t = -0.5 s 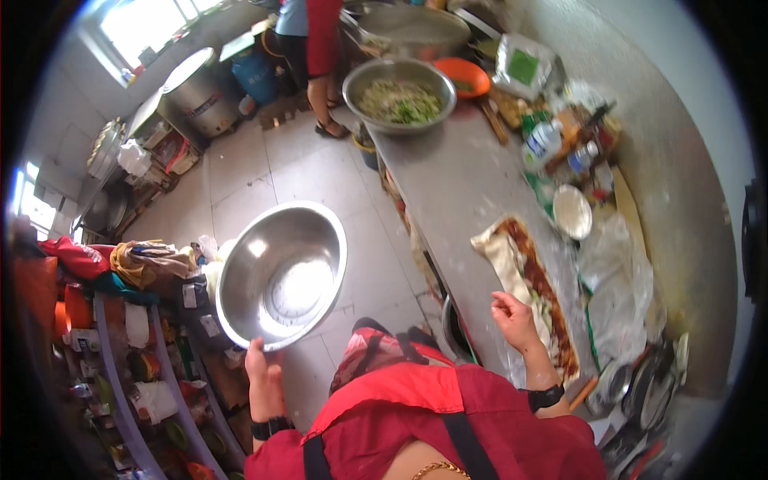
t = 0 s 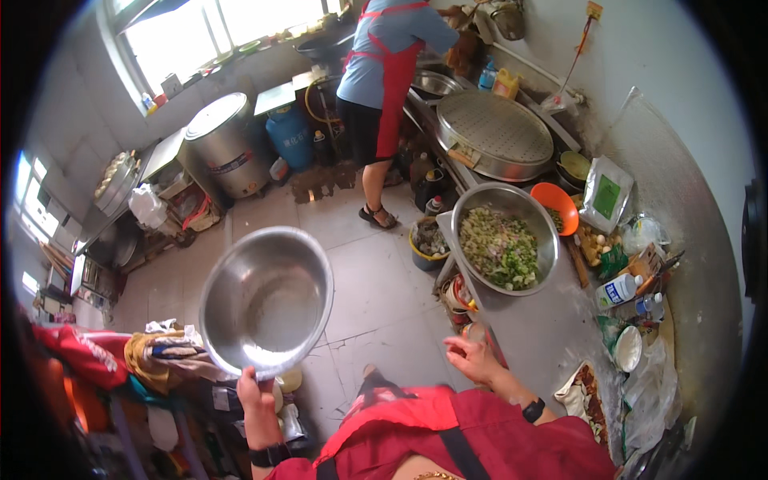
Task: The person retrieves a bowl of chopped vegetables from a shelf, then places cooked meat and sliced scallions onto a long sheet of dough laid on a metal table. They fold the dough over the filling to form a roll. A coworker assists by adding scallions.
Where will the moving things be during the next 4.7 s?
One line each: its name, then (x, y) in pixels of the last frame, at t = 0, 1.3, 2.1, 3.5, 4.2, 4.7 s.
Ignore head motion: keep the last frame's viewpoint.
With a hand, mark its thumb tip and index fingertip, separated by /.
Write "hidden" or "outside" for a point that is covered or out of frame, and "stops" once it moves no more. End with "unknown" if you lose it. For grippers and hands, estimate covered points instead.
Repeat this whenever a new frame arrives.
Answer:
long dough sheet with meat and scallion filling: (587, 410) (587, 410) (587, 410) (587, 410) (585, 424) (582, 427)
left hand: (251, 365)/(254, 358) (308, 183)/(311, 187) (269, 238)/(272, 243) (555, 373)/(554, 372) (566, 391)/(576, 371) (572, 395)/(584, 372)
right hand: (451, 354)/(448, 340) (472, 88)/(472, 90) (448, 97)/(447, 98) (547, 409)/(553, 407) (583, 385)/(584, 381) (575, 433)/(582, 424)

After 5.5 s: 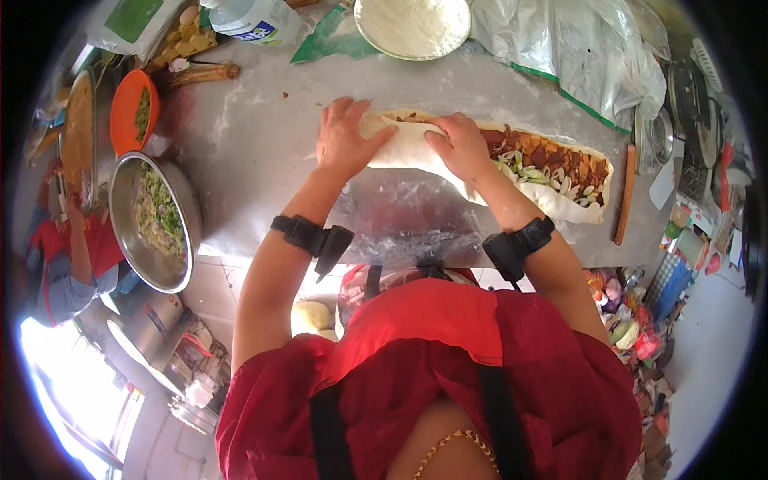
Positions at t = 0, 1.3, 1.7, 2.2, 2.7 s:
long dough sheet with meat and scallion filling: (482, 158) (500, 156) (498, 155) (500, 157) (522, 150)
left hand: (390, 127)/(369, 109) (463, 151)/(463, 135) (489, 144)/(471, 123) (524, 192)/(552, 173) (554, 155)/(537, 132)
right hand: (427, 135)/(432, 126) (525, 165)/(528, 149) (498, 138)/(501, 127) (552, 213)/(565, 194) (578, 151)/(582, 143)

